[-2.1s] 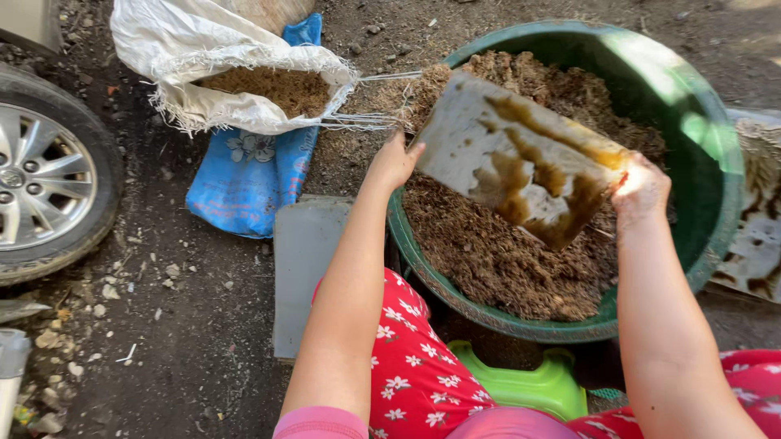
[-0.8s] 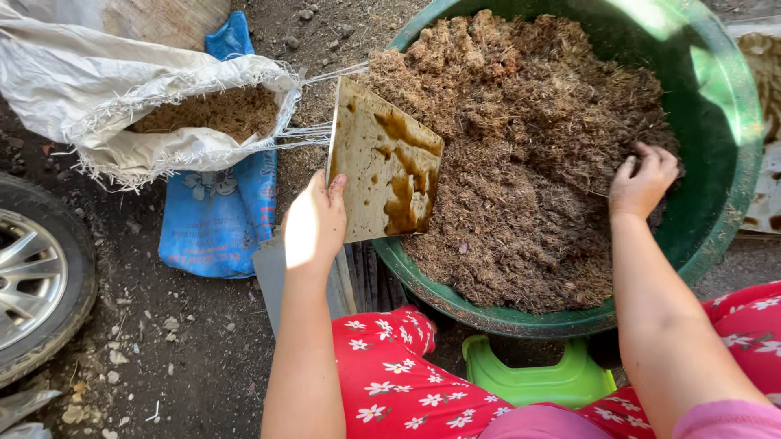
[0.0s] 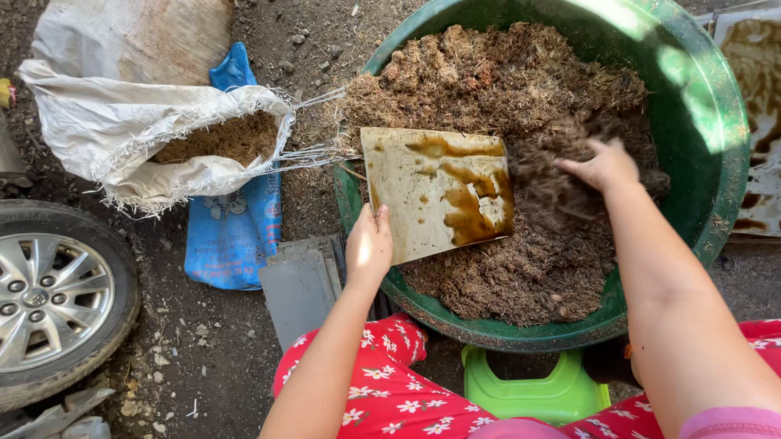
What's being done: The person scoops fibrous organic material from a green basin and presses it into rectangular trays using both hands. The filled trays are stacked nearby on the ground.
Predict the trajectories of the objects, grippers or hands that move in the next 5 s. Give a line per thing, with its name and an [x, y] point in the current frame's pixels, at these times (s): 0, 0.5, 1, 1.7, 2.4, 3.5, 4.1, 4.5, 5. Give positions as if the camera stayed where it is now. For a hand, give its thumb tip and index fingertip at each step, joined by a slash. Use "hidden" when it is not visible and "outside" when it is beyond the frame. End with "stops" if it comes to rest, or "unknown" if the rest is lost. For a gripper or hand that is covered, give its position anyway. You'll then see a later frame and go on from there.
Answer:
rectangular metal sheet: [437, 191] [429, 195] [420, 201] [430, 199] [412, 203] [442, 195] [448, 190] [446, 187] [443, 184]
left hand: [384, 207]/[378, 211] [385, 209]/[367, 199] [377, 195]/[361, 206] [394, 197]/[362, 183] [376, 207]/[353, 187] [409, 196]/[379, 180] [434, 203]/[396, 184] [426, 185]/[394, 174] [401, 176]/[378, 166]
right hand: [546, 165]/[582, 136] [510, 176]/[512, 163] [408, 203]/[423, 178] [493, 165]/[508, 154] [465, 157]/[465, 153] [486, 138]/[489, 124] [457, 112]/[453, 71] [520, 131]/[525, 98] [396, 143]/[400, 125]

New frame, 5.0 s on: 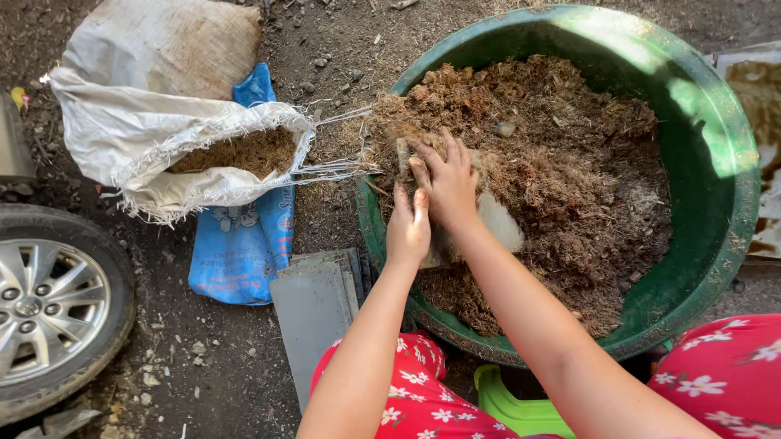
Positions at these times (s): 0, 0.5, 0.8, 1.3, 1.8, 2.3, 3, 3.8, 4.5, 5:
rectangular metal sheet: [461, 201] [453, 217] [454, 223] [447, 214] [426, 221] [445, 211] [459, 195] [452, 202] [463, 192] [459, 194]
left hand: [422, 192]/[397, 182] [403, 217]/[387, 209] [397, 227]/[384, 218] [402, 213]/[390, 204] [380, 217]/[365, 210] [388, 202]/[380, 197] [408, 179]/[400, 158] [422, 193]/[402, 171] [397, 178]/[404, 166] [406, 176]/[399, 164]
right hand: [418, 159]/[421, 144] [500, 166]/[502, 146] [540, 200]/[534, 179] [461, 197]/[483, 177] [488, 196]/[509, 174] [535, 227]/[546, 202] [466, 191]/[456, 167] [457, 144]/[461, 123] [423, 238]/[417, 210] [439, 218]/[444, 186]

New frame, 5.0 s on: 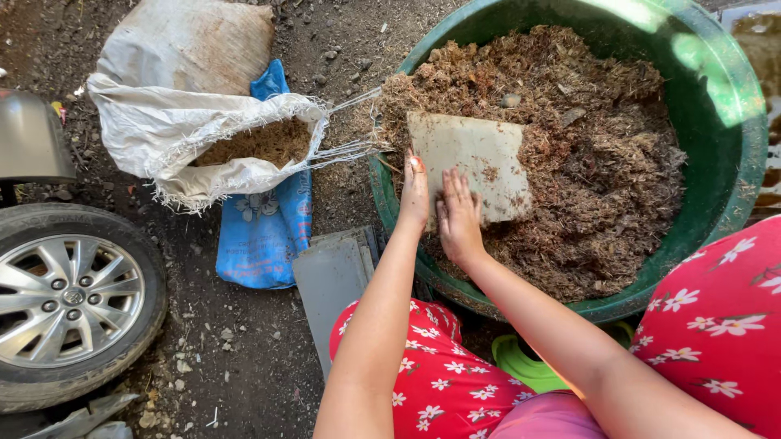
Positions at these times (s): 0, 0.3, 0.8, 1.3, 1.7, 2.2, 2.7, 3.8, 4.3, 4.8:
rectangular metal sheet: [469, 168] [463, 178] [430, 172] [439, 189] [427, 195] [427, 193] [448, 180] [463, 162] [464, 167] [465, 160]
left hand: [416, 152]/[409, 144] [425, 174]/[412, 165] [380, 180]/[374, 168] [384, 197]/[373, 194] [384, 203]/[364, 206] [377, 191]/[361, 200] [395, 172]/[376, 184] [391, 154]/[408, 139] [388, 148]/[393, 142] [431, 142]/[404, 129]
right hand: [450, 190]/[453, 159] [535, 177]/[548, 137] [537, 225]/[552, 196] [416, 196]/[420, 166] [466, 164]/[483, 149] [490, 133]/[497, 117] [504, 191]/[519, 174] [413, 160]/[408, 137] [459, 196]/[461, 171] [512, 229]/[546, 191]

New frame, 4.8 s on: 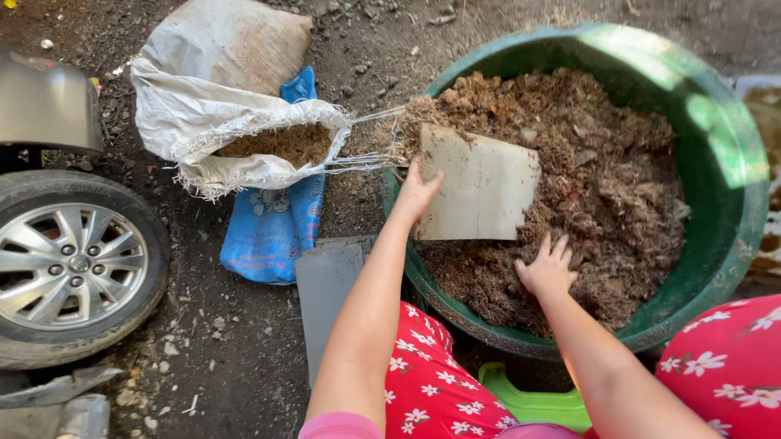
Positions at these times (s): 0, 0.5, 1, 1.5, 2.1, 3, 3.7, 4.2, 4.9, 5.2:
rectangular metal sheet: [476, 185] [492, 180] [499, 242] [497, 234] [478, 241] [497, 207] [455, 223] [463, 224] [445, 226] [448, 226]
left hand: [446, 163]/[422, 148] [470, 180]/[447, 138] [472, 234]/[449, 197] [489, 226]/[460, 200] [456, 238]/[430, 208] [442, 188]/[467, 168] [420, 212]/[401, 187] [404, 198]/[403, 186] [403, 203]/[387, 189] [425, 212]/[405, 190]
right hand: [514, 259]/[551, 226] [516, 255]/[528, 227] [456, 197]/[476, 158] [515, 187]/[517, 181] [518, 239]/[536, 215] [513, 317]/[522, 260] [535, 259]/[549, 242] [423, 228]/[437, 194] [453, 239]/[466, 228] [473, 201]/[477, 191]

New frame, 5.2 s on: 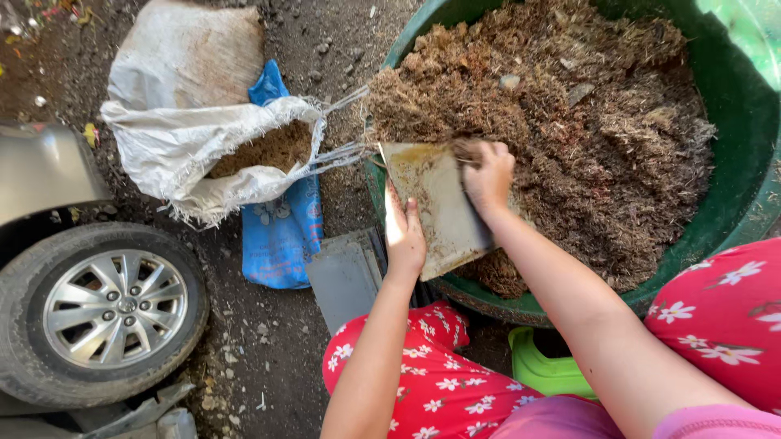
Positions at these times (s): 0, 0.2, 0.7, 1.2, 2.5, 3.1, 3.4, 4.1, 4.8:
rectangular metal sheet: [442, 205] [451, 204] [443, 203] [454, 219] [466, 179] [461, 179] [460, 173] [476, 178] [466, 179]
left hand: [413, 197]/[389, 177] [417, 198]/[394, 177] [397, 195]/[379, 181] [425, 235]/[404, 208] [396, 165]/[401, 149] [380, 160]/[403, 157] [388, 155]/[396, 145] [428, 162]/[414, 153] [398, 162]/[397, 157]
right hand: [468, 166]/[471, 153] [505, 168]/[508, 167] [500, 182]/[505, 177] [505, 130]/[510, 127] [429, 207]/[426, 185] [428, 206]/[425, 183] [493, 187]/[528, 164] [461, 106]/[478, 69] [417, 126]/[425, 96]

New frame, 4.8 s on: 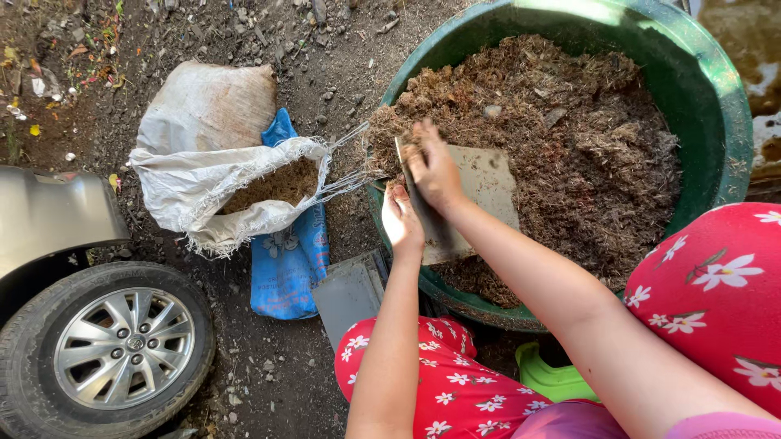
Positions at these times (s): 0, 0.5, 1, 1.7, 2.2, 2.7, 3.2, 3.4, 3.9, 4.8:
rectangular metal sheet: [461, 200] [448, 207] [446, 214] [435, 216] [453, 228] [465, 235] [467, 237] [474, 232] [481, 211] [476, 225]
left hand: [397, 187]/[396, 184] [385, 198]/[388, 194] [396, 206]/[388, 207] [357, 226]/[350, 223] [386, 250]/[380, 256] [404, 257]/[391, 263] [407, 257]/[393, 262] [408, 252]/[395, 258] [419, 235]/[398, 240] [423, 261]/[404, 273]
right hand: [412, 153]/[418, 128] [473, 234]/[475, 212] [451, 191]/[455, 174] [538, 200]/[562, 158] [537, 199]/[546, 197] [432, 253]/[424, 233] [518, 165]/[518, 147] [548, 169]/[540, 147] [605, 198]/[602, 172] [529, 198]/[527, 174]

